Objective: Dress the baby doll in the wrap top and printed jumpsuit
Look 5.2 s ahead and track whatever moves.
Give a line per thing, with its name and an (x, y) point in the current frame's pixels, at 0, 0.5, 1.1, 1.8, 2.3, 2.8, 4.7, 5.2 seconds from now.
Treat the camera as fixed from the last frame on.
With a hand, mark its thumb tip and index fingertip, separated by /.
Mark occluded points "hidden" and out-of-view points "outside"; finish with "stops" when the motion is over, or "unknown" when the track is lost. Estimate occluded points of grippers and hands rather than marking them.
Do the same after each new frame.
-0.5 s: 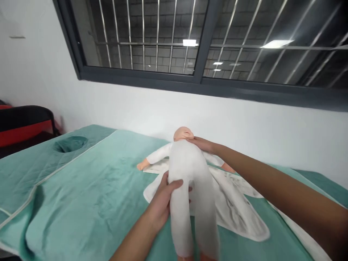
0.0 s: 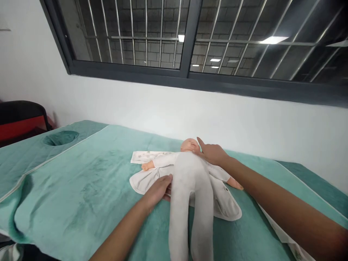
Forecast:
baby doll: (190, 173) (190, 178) (188, 180) (186, 173) (183, 171) (180, 174) (169, 163) (175, 172)
white wrap top: (215, 188) (168, 185) (166, 182) (165, 176) (163, 172) (171, 175) (194, 182) (204, 180)
left hand: (174, 174)/(178, 184) (168, 169)/(173, 166) (150, 160)/(153, 158) (159, 157)/(157, 159) (165, 154)/(165, 157) (182, 156)/(183, 158) (199, 160)/(202, 159) (205, 161)/(204, 157)
right hand: (193, 150)/(197, 141) (159, 158)/(160, 156) (165, 158)/(164, 158) (191, 145)/(191, 152) (192, 149)/(190, 157) (186, 150)/(184, 158) (223, 157)/(220, 163) (210, 157)/(205, 152)

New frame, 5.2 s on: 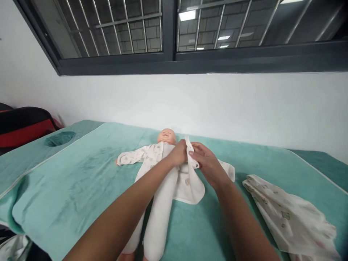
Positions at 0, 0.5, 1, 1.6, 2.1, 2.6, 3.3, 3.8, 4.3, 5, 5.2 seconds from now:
baby doll: (163, 168) (160, 176) stops
white wrap top: (188, 178) (164, 164) (160, 162) (163, 171) (157, 162) (118, 169) (97, 182) (93, 213) stops
printed jumpsuit pants: (291, 216) (291, 216) (291, 216) (291, 216) (291, 216) (291, 216) (291, 216) (291, 224) (143, 204) (76, 238) (79, 228)
left hand: (192, 156)/(192, 151) (175, 155)/(174, 148) (176, 146)/(172, 148) (164, 143)/(166, 141) (178, 201)/(178, 200) (144, 170)/(150, 167) (135, 187)/(131, 197) (134, 191)/(134, 199) (99, 208)/(120, 182) (59, 186)/(89, 187) (59, 175)/(80, 164)
right hand: (190, 152)/(187, 146) (165, 170)/(157, 163) (169, 175)/(173, 174) (174, 167)/(174, 174) (188, 167)/(195, 175) (166, 168)/(166, 163) (177, 222)/(180, 202) (280, 237)/(297, 227) (143, 200)/(138, 190) (100, 240)/(86, 239) (102, 232)/(90, 244)

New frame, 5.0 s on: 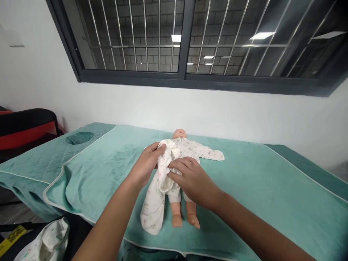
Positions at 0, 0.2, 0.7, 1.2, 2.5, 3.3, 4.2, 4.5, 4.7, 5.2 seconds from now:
printed jumpsuit pants: (160, 181) (160, 177) (176, 183) (167, 163) (189, 192) (195, 230) (188, 196) (181, 195) (183, 190) (186, 187)
left hand: (168, 144)/(171, 150) (159, 142)/(158, 140) (187, 160)/(185, 152) (164, 139)/(165, 134) (183, 175)/(186, 168) (194, 220)/(197, 213) (193, 172)/(190, 175) unknown
right hand: (179, 176)/(170, 178) (181, 171)/(178, 176) (179, 132)/(181, 137) (184, 136)/(176, 144) (200, 151)/(186, 154) (205, 228)/(192, 214) (200, 177)/(198, 175) (202, 179)/(201, 178) (203, 182)/(199, 178) (192, 169)/(193, 169)

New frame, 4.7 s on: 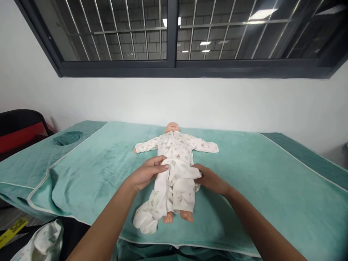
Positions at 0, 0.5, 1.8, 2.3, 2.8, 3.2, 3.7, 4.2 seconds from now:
printed jumpsuit pants: (171, 188) (172, 185) (166, 191) (168, 199) (175, 197) (170, 205) (169, 220) (170, 212)
left hand: (168, 164)/(170, 165) (177, 163)/(175, 167) (165, 160)/(167, 164) (163, 166)/(163, 167) (165, 177)/(165, 172) (159, 188)/(160, 183) (153, 217)/(151, 213) (153, 199)/(153, 195)
right hand: (194, 178)/(190, 173) (179, 165)/(181, 166) (169, 172)/(164, 168) (167, 189)/(159, 179) (168, 177)/(162, 176) (162, 196)/(165, 192) (160, 205)/(169, 196) (162, 202)/(165, 196)

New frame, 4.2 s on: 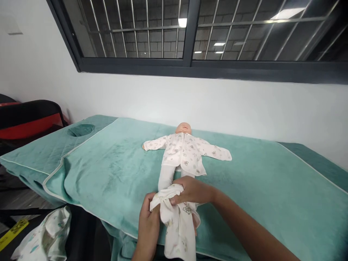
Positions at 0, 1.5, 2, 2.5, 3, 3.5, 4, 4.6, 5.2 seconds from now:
white wrap top: (183, 152) (183, 152) (183, 152) (183, 152) (183, 152) (182, 146) (184, 150) (198, 152) (201, 146)
printed jumpsuit pants: (177, 216) (170, 198) (168, 195) (171, 194) (171, 191) (175, 193) (175, 193) (173, 190) (173, 190)
left hand: (161, 200)/(161, 196) (161, 184)/(161, 181) (160, 174)/(159, 173) (165, 170)/(165, 166) (159, 166)/(162, 167) (173, 169)/(175, 158) (177, 161)/(176, 155) (147, 158)/(148, 156) (161, 173)/(159, 175)
right hand: (171, 205)/(174, 198) (176, 193)/(172, 188) (174, 189)/(170, 182) (170, 173)/(168, 166) (176, 170)/(180, 171) (189, 167)/(185, 167) (229, 171)/(231, 174) (192, 183)/(193, 186) (197, 186)/(197, 189)

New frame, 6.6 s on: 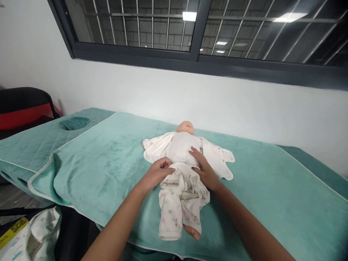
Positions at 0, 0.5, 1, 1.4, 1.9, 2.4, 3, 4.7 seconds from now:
printed jumpsuit pants: (181, 194) (181, 187) (181, 177) (183, 169) (184, 169) (183, 169) (185, 169) (186, 172)
left hand: (176, 168)/(169, 170) (172, 154)/(171, 155) (175, 140)/(176, 138) (178, 136)/(176, 138) (176, 138)/(175, 140) (175, 137)/(174, 141) (170, 156)/(173, 152) unknown
right hand: (192, 167)/(189, 152) (197, 156)/(191, 151) (197, 152)/(194, 149) (196, 138)/(195, 141) (193, 138)/(196, 142) (195, 139)/(197, 144) (201, 157)/(200, 158) (199, 150)/(201, 149)

